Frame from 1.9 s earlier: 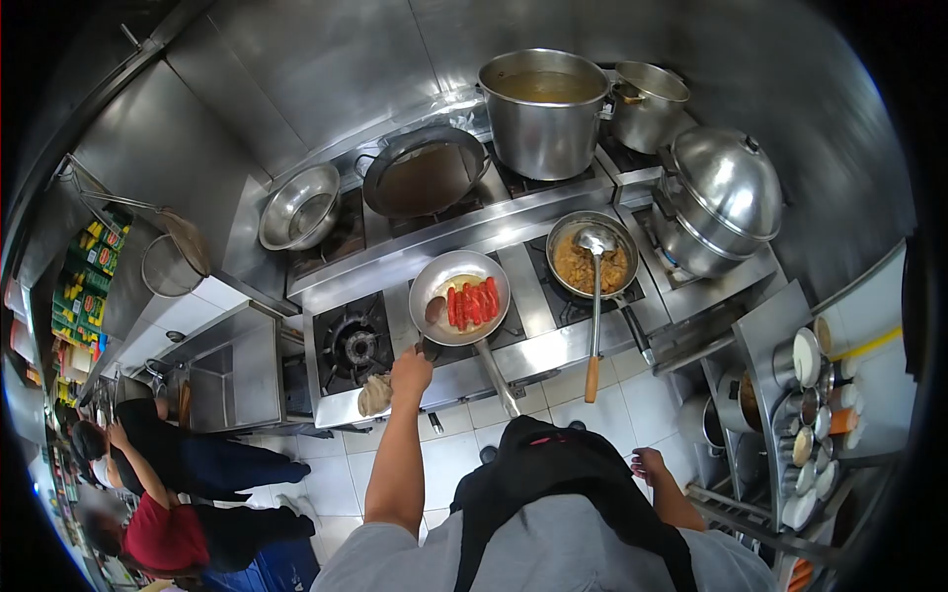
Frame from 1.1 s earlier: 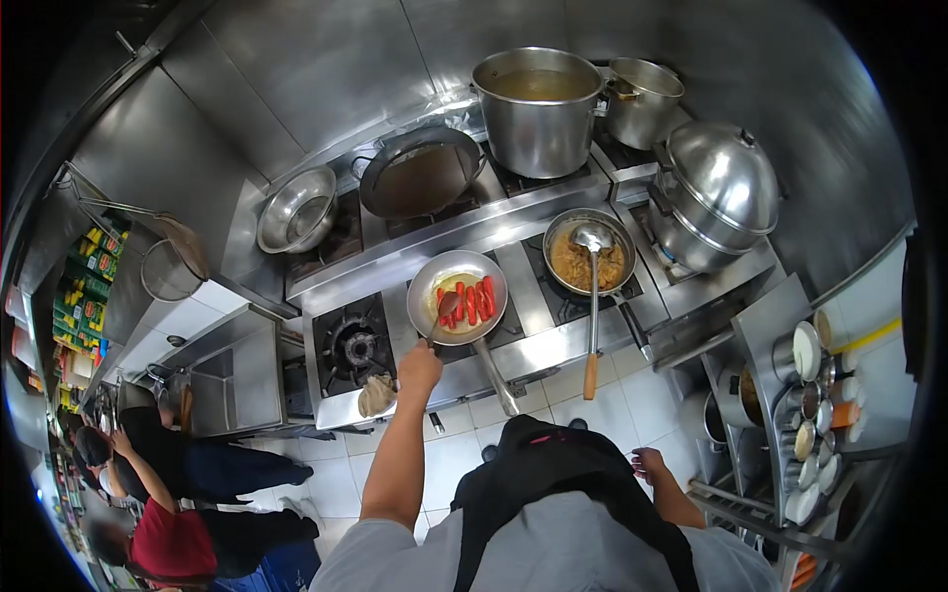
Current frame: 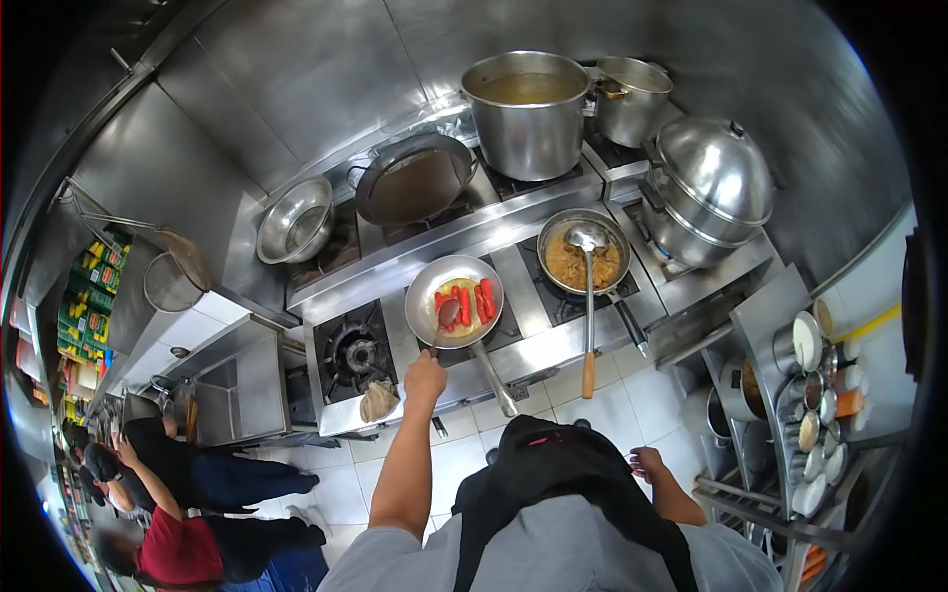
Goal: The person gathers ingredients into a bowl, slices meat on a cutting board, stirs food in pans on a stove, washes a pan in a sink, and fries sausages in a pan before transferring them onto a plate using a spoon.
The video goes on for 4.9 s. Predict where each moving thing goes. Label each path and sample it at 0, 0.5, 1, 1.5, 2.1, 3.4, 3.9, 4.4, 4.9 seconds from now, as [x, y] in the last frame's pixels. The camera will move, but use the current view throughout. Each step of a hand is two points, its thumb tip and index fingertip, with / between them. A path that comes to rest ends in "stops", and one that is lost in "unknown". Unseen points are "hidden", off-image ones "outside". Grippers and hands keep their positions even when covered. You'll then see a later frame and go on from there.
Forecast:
small metal spoon with wooden handle: [441, 327] [453, 314] [450, 321] [443, 318] [441, 329] [424, 318] [417, 329] [414, 325] [449, 315]
left hand: [438, 359]/[432, 358] [448, 351]/[443, 348] [443, 353]/[437, 349] [438, 358]/[431, 342] [433, 365]/[424, 358] [412, 368]/[405, 352] [407, 380]/[399, 365] [412, 375]/[402, 360] [444, 362]/[433, 347]
right hand: [634, 451]/[629, 451] [633, 453]/[628, 454] [636, 454]/[631, 454] [636, 451]/[631, 452] [636, 453]/[632, 454] [502, 428]/[506, 426] [460, 405]/[463, 403] [479, 420]/[485, 420] [667, 454]/[667, 455]

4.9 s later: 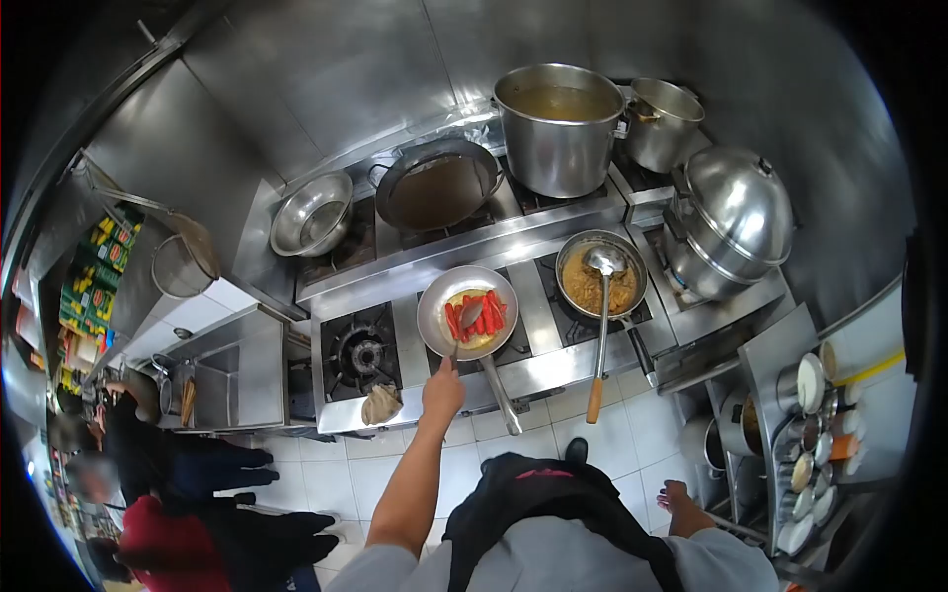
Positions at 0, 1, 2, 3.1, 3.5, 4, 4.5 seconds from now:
small metal spoon with wooden handle: [462, 329] [465, 331] [456, 339] [470, 330] [423, 339] [476, 321] [419, 337]
left hand: [453, 375]/[444, 358] [456, 372]/[448, 361] [452, 379]/[443, 365] [460, 370]/[454, 358] [422, 385]/[413, 367] [468, 364]/[460, 350] [419, 378]/[410, 365]
right hand: [662, 482]/[662, 483] [649, 470]/[646, 470] [635, 487]/[634, 484] [639, 478]/[636, 477] [637, 487]/[634, 486] [641, 471]/[638, 470] [634, 499]/[632, 496]

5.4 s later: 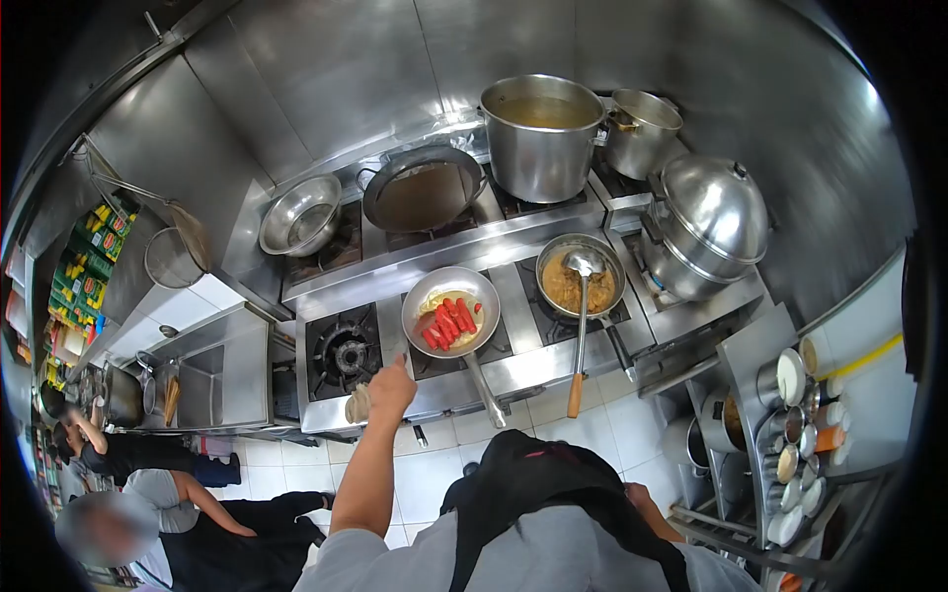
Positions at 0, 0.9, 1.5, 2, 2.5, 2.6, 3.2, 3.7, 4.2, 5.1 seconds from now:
small metal spoon with wooden handle: [415, 336] [452, 328] [418, 331] [451, 335] [427, 333] [439, 322] [440, 345] stops
left hand: [405, 377]/[400, 359] [443, 368]/[436, 345] [412, 368]/[408, 352] [438, 370]/[432, 359] [424, 366]/[420, 343] [430, 378]/[427, 351] [446, 417]/[440, 420] [446, 412]/[444, 412] [444, 412]/[440, 413] [470, 442]/[469, 453]
right hand: [620, 485]/[618, 485] [622, 472]/[618, 473] [627, 472]/[624, 472] [626, 483]/[622, 483] [618, 479]/[614, 480] [621, 478]/[617, 478] [632, 486]/[631, 487] [646, 468]/[649, 465] [612, 465]/[615, 468] [606, 471]/[608, 477]

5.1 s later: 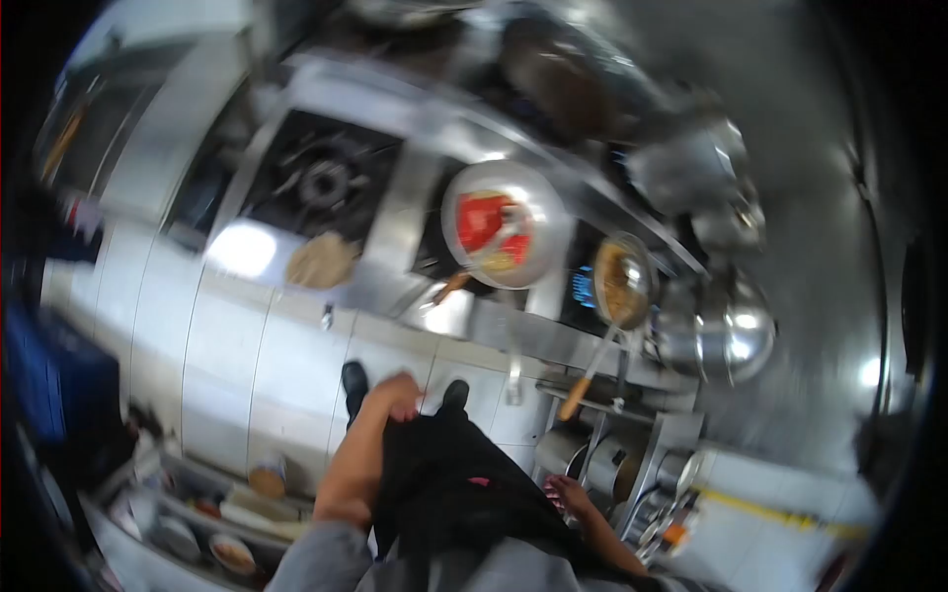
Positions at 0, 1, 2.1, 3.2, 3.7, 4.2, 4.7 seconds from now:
frying pan with black handle: [624, 281] [624, 281] [638, 305] outside outside outside hidden
long steel ladle with wooden grip: [604, 345] [634, 318] [633, 356] outside outside outside hidden
brown stir-fried meat pieces: [612, 283] [612, 283] [636, 323] outside outside hidden hidden
left hand: [437, 386]/[423, 396] [622, 351]/[631, 330] [611, 423]/[620, 397] outside outside outside unknown
right hand: [551, 478]/[545, 481] [522, 361]/[510, 358] [636, 414]/[639, 413] outside outside outside outside

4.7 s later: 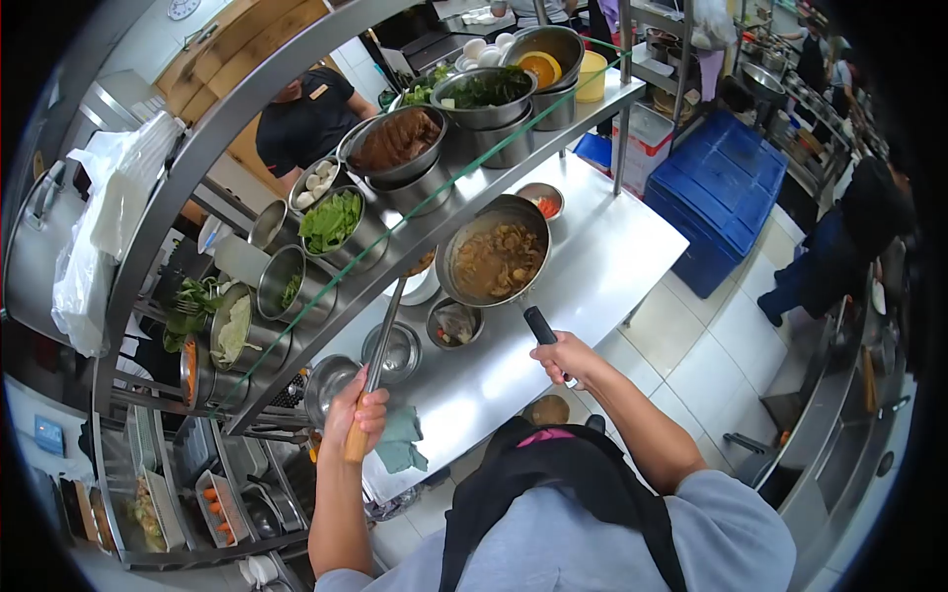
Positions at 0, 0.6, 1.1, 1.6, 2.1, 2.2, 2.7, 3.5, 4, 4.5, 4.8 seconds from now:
frying pan with black handle: [495, 252] [520, 239] [534, 272] [589, 281] [655, 263] [657, 262] [586, 287] [479, 249] [466, 245] [418, 273] [411, 276]
long steel ladle with wooden grip: [385, 334] [386, 327] [458, 327] [522, 305] [551, 288] [563, 323] [548, 366] [382, 338] [372, 335] [397, 320] [366, 334]
brown stir-fried meat pieces: [496, 260] [524, 252] [535, 282] [577, 302] [630, 282] [629, 283] [604, 294] [404, 280] stops
left hand: [361, 373]/[372, 369] [397, 363]/[382, 344] [438, 396]/[433, 366] [475, 370]/[486, 341] [520, 327]/[521, 305] [538, 351]/[537, 339] [508, 403]/[527, 397] [378, 362]/[384, 364] [381, 378]/[365, 353] [388, 372]/[384, 343] [366, 368]/[360, 342]
right hand: [533, 354]/[547, 353] [568, 353]/[578, 349] [588, 385]/[597, 381] [627, 403]/[639, 399] [653, 376]/[662, 379] [646, 369]/[655, 373] [624, 408]/[636, 409] [525, 339]/[535, 337] [516, 308]/[528, 310] [494, 321]/[507, 316] [483, 314]/[495, 314]

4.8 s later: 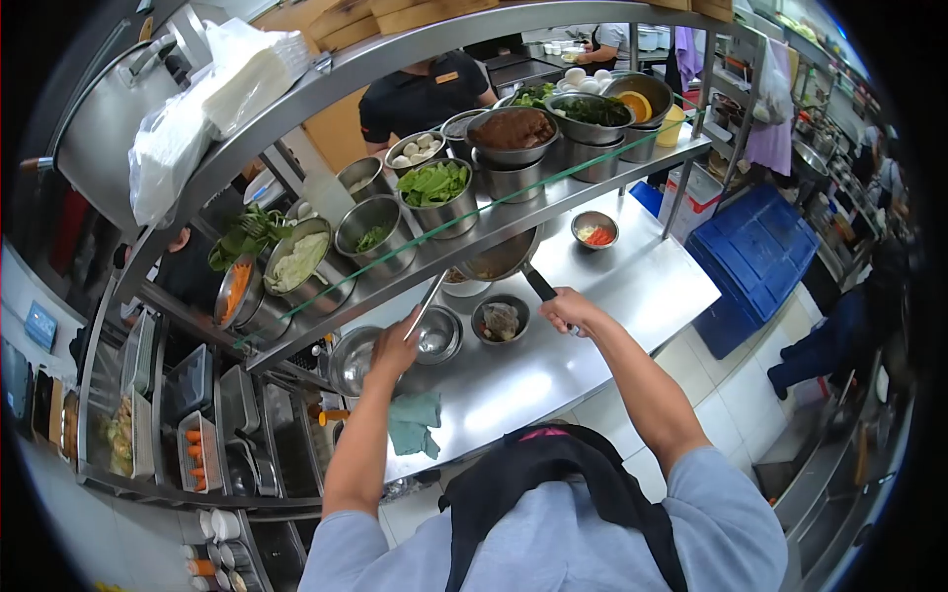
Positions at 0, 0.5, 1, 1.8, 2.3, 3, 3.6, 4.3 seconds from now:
frying pan with black handle: [495, 253] [472, 255] [468, 260] [469, 262] [604, 286] [845, 522] [846, 514] [847, 492]
long steel ladle with wooden grip: [425, 303] [418, 303] [406, 313] [390, 319] [563, 333] [866, 455] [860, 475] [856, 468]
left hand: [416, 337]/[417, 310] [416, 325]/[412, 298] [405, 342]/[402, 326] [378, 359]/[379, 333] [512, 401]/[518, 374] [854, 459]/[855, 454] [850, 456]/[859, 459] [848, 439]/[854, 449]
right hand: [542, 309]/[553, 311] [517, 288]/[522, 289] [517, 290]/[519, 284] [523, 294]/[526, 289] [604, 411]/[610, 411] [798, 542]/[796, 548] [827, 507]/[824, 513] [826, 496]/[823, 506]

